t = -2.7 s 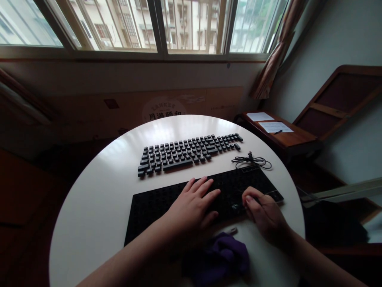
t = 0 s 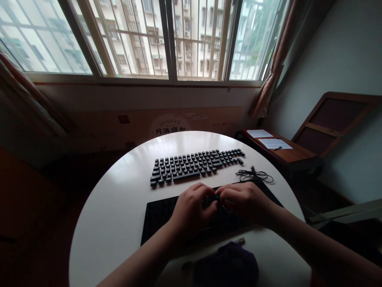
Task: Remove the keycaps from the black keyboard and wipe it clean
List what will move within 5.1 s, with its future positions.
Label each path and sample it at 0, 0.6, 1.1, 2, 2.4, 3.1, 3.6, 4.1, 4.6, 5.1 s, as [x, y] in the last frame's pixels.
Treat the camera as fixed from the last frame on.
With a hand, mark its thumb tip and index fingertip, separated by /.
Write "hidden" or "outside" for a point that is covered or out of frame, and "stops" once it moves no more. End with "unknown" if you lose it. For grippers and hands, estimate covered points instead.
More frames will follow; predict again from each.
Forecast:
metal wire keycap puller: [230, 205] hidden hidden hidden hidden hidden hidden hidden [269, 183] [266, 199]
black keycap: [216, 196] [224, 171] [222, 171] [221, 170] stops
left hand: [212, 203]/[214, 199] [211, 201]/[212, 192] [210, 202]/[214, 192] [211, 205]/[215, 193] [211, 204]/[215, 193] [211, 207]/[216, 196] [211, 208]/[216, 197] [211, 208]/[215, 198] [213, 209]/[217, 201] [216, 217]/[219, 196]
right hand: [224, 200]/[224, 204] [226, 173]/[223, 171] [225, 173]/[222, 169] [224, 171]/[222, 170] [223, 170]/[221, 169] [222, 169]/[221, 168] [223, 170]/[220, 167] [232, 156]/[227, 154] [271, 177]/[261, 180] [260, 194]/[261, 203]

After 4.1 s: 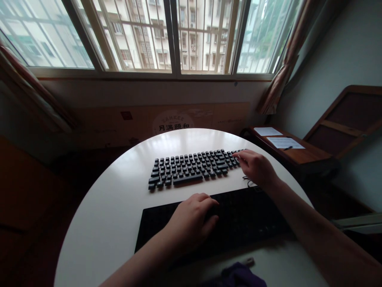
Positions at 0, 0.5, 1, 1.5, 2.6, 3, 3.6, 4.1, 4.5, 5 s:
metal wire keycap puller: hidden [286, 195] [281, 213] [278, 214] [292, 216] [273, 250] [259, 241] [240, 227] [236, 194] hidden
black keycap: hidden hidden [265, 229] [265, 229] [265, 219] [234, 214] [216, 206] [219, 205] [219, 188] [235, 171]
left hand: [214, 219]/[219, 207] [216, 220]/[221, 211] [219, 229]/[223, 205] [219, 228]/[223, 203] [220, 228]/[224, 205] [230, 233]/[231, 216] [217, 212]/[221, 212] [219, 211]/[220, 212] [215, 204]/[217, 197] [216, 217]/[217, 198]
right hand: [239, 158]/[234, 156] [289, 189]/[274, 190] [273, 206]/[274, 216] [268, 206]/[270, 218] [286, 205]/[286, 217] [262, 242]/[257, 249] [253, 236]/[248, 239] [231, 216]/[220, 208] [226, 186]/[219, 182] [237, 175]/[234, 173]

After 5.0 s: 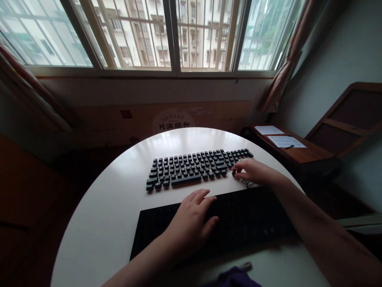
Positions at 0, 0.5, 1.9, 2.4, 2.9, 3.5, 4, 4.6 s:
metal wire keycap puller: hidden hidden [290, 161] [291, 215] [284, 214] [291, 227] [292, 226] [253, 268]
black keycap: hidden hidden hidden [269, 230] [269, 230] [269, 230] [259, 210] [233, 238]
left hand: [214, 219]/[216, 200] [214, 218]/[216, 201] [213, 221]/[217, 200] [213, 219]/[216, 200] [213, 219]/[216, 199] [214, 220]/[217, 200] [218, 224]/[220, 203] [235, 250]/[231, 247]
right hand: [236, 176]/[233, 174] [236, 174]/[233, 173] [287, 151]/[266, 156] [282, 208]/[278, 217] [274, 206]/[278, 219] [280, 214]/[282, 229] [283, 220]/[278, 223] outside

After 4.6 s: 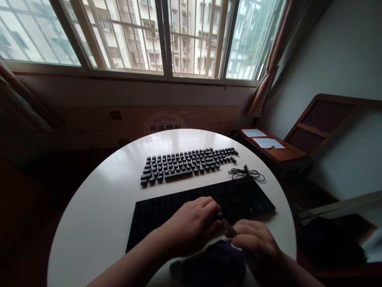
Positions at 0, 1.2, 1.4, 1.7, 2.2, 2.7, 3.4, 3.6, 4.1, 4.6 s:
metal wire keycap puller: [233, 233] [210, 189] [209, 187] hidden hidden hidden hidden hidden hidden hidden
black keycap: [219, 215] [195, 182] [197, 182] [217, 161] [223, 173] [221, 176] [224, 166] [223, 167] stops
left hand: [220, 223]/[217, 222] [197, 184]/[199, 191] [199, 186]/[203, 187] [204, 196]/[207, 192] [202, 200]/[207, 192] [200, 195]/[205, 191] [199, 194]/[204, 193] unknown
right hand: [241, 249]/[234, 251] [201, 185]/[194, 183] [202, 184]/[197, 183] [218, 165]/[217, 163] [226, 174]/[224, 174] [223, 179]/[220, 175] [227, 169]/[222, 168] [227, 170]/[221, 168] [226, 169]/[223, 167] [224, 168]/[222, 166]

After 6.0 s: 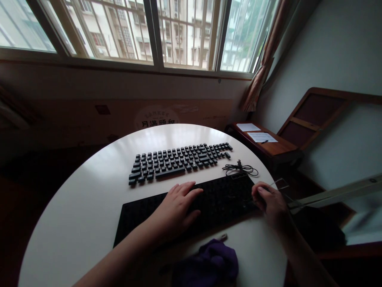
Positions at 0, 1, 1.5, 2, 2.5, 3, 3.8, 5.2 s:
metal wire keycap puller: [265, 192] [261, 203] [272, 193] [232, 204] [202, 185] [202, 192] hidden hidden
black keycap: [246, 204] [246, 204] [251, 200] [206, 195] [176, 176] [184, 182] [221, 148] [220, 156]
left hand: [195, 212]/[202, 192] [196, 212]/[202, 194] [196, 212]/[201, 195] [199, 199]/[200, 192] [173, 180]/[173, 190] [185, 185]/[189, 189] [193, 196]/[195, 177] [193, 203]/[201, 184]
right hand: [255, 188]/[253, 195] [250, 198]/[252, 209] [263, 187]/[264, 197] [227, 206]/[222, 209] [196, 186]/[188, 187] [191, 187]/[185, 178] [221, 151]/[219, 148] [220, 158]/[219, 157]

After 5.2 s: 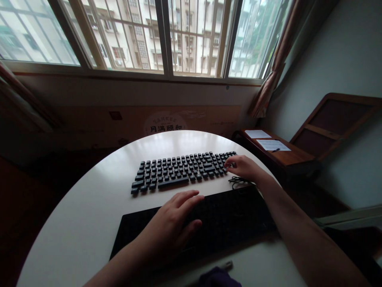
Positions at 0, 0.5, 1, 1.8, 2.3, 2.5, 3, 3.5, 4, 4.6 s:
metal wire keycap puller: hidden [262, 195] [284, 216] [285, 212] [285, 223] [290, 220] [290, 218] [271, 236] [239, 267] [242, 231]
black keycap: hidden hidden [266, 224] [266, 224] [266, 224] [266, 224] [266, 224] [241, 225] [208, 226] [200, 210]
left hand: [196, 221]/[205, 200] [199, 230]/[207, 218] [202, 239]/[212, 215] [202, 241]/[211, 215] [203, 241]/[211, 215] [204, 241]/[212, 215] [203, 241]/[211, 215] [203, 239]/[211, 213] [207, 229]/[203, 235] [199, 214]/[195, 223]
right hand: [228, 169]/[226, 168] [273, 171]/[245, 186] [279, 202]/[275, 208] [276, 206]/[273, 214] [273, 216]/[274, 229] [276, 212]/[275, 222] [278, 210]/[277, 220] unknown

